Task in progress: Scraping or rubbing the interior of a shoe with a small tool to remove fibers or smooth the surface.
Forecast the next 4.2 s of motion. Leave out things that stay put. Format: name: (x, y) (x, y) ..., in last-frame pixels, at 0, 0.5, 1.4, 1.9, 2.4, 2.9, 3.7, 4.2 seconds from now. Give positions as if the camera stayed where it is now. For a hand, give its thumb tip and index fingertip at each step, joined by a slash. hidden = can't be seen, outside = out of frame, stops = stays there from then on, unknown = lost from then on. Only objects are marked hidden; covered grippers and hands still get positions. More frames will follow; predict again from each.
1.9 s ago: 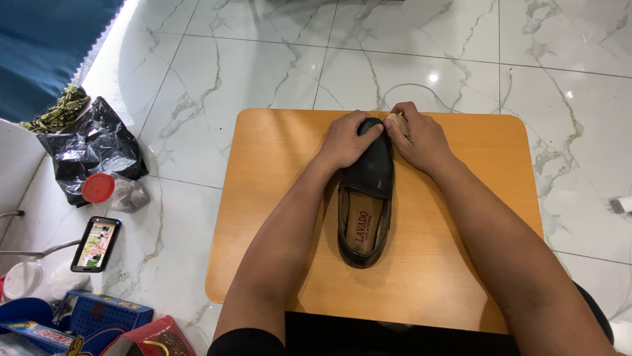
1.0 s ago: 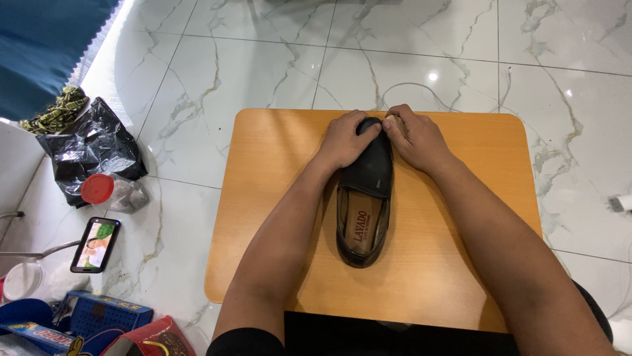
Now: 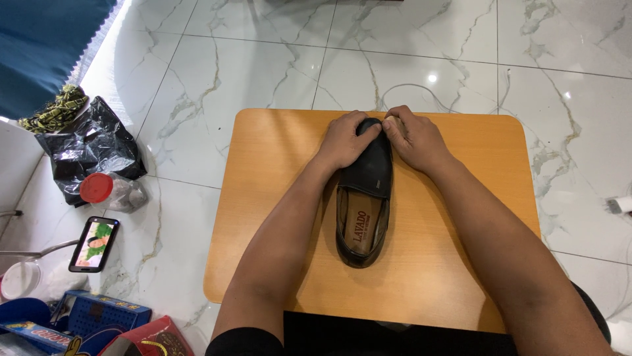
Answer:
small round wooden brush: (393, 122) (392, 122) (391, 123) (375, 148) (388, 131) (385, 134) (374, 136) (375, 141)
left hand: (380, 123)/(371, 134) (379, 122)/(371, 134) (376, 122)/(371, 134) (368, 116)/(372, 132) (372, 129)/(373, 132) (373, 132)/(373, 132) (362, 110)/(367, 135) (365, 110)/(365, 136)
right hand: (387, 122)/(388, 118) (386, 122)/(388, 119) (384, 125)/(398, 115) (374, 137)/(382, 139) (391, 117)/(393, 128) (385, 121)/(394, 128) (368, 140)/(383, 135) (369, 144)/(383, 137)

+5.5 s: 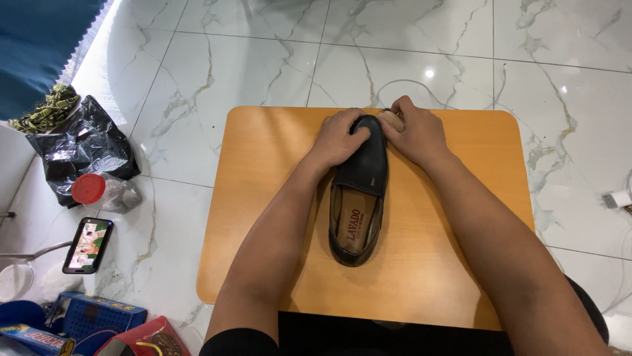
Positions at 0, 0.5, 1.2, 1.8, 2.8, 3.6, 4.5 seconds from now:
left hand: (367, 126)/(369, 126) (367, 127)/(370, 126) (370, 122)/(370, 127) (363, 115)/(368, 127) stops
right hand: (382, 124)/(395, 116) (381, 124)/(394, 116) (387, 111)/(393, 121) (377, 121)/(390, 115) (381, 115)/(389, 112) (387, 112)/(393, 127) (397, 105)/(404, 121)

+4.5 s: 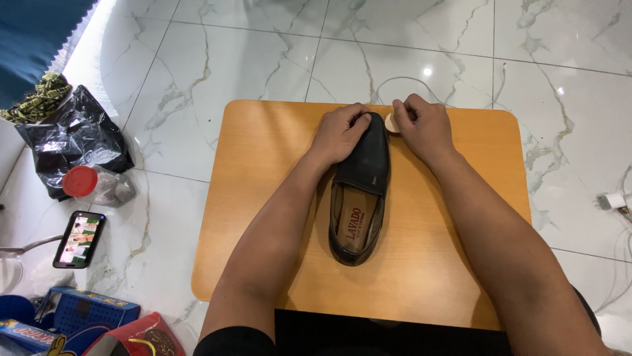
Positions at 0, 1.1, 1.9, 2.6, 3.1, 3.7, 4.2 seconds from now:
small round wooden brush: (392, 124) (383, 135) (390, 124) (390, 131) stops
right hand: (398, 102)/(405, 119) (385, 113)/(390, 116) (393, 103)/(401, 121) (387, 111)/(397, 124) stops

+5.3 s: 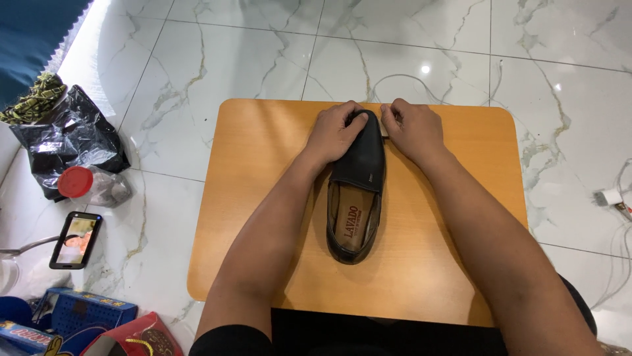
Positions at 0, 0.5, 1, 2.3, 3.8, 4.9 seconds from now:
small round wooden brush: (385, 130) (385, 129) (385, 128) (385, 128) (374, 135) (370, 143)
right hand: (385, 108)/(392, 122) (385, 106)/(392, 121) (384, 107)/(392, 122) (384, 107)/(391, 121) (375, 115)/(381, 115) (371, 122)/(374, 125)

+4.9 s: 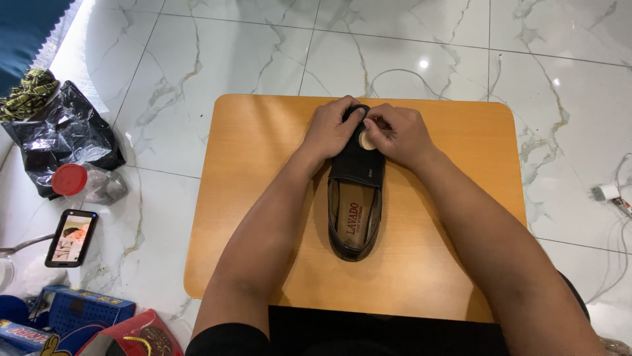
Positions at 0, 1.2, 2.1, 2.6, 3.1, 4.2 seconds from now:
small round wooden brush: (368, 139) (367, 135) (367, 137) (372, 128) (373, 124) (375, 121)
right hand: (369, 118)/(372, 121) (368, 114)/(371, 117) (368, 117)/(377, 122) (376, 108)/(384, 112) (378, 105)/(387, 110) (380, 104)/(391, 111)

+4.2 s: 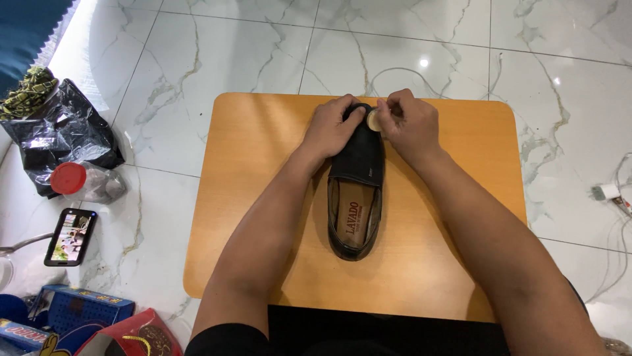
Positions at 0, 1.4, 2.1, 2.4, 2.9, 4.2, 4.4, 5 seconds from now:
small round wooden brush: (375, 120) (368, 127) (368, 128) (364, 134) (360, 144) (371, 126) stops
right hand: (380, 102)/(391, 109) (371, 107)/(381, 115) (372, 109)/(380, 115) (365, 115)/(373, 121) (358, 122)/(367, 127) (376, 104)/(378, 115) stops

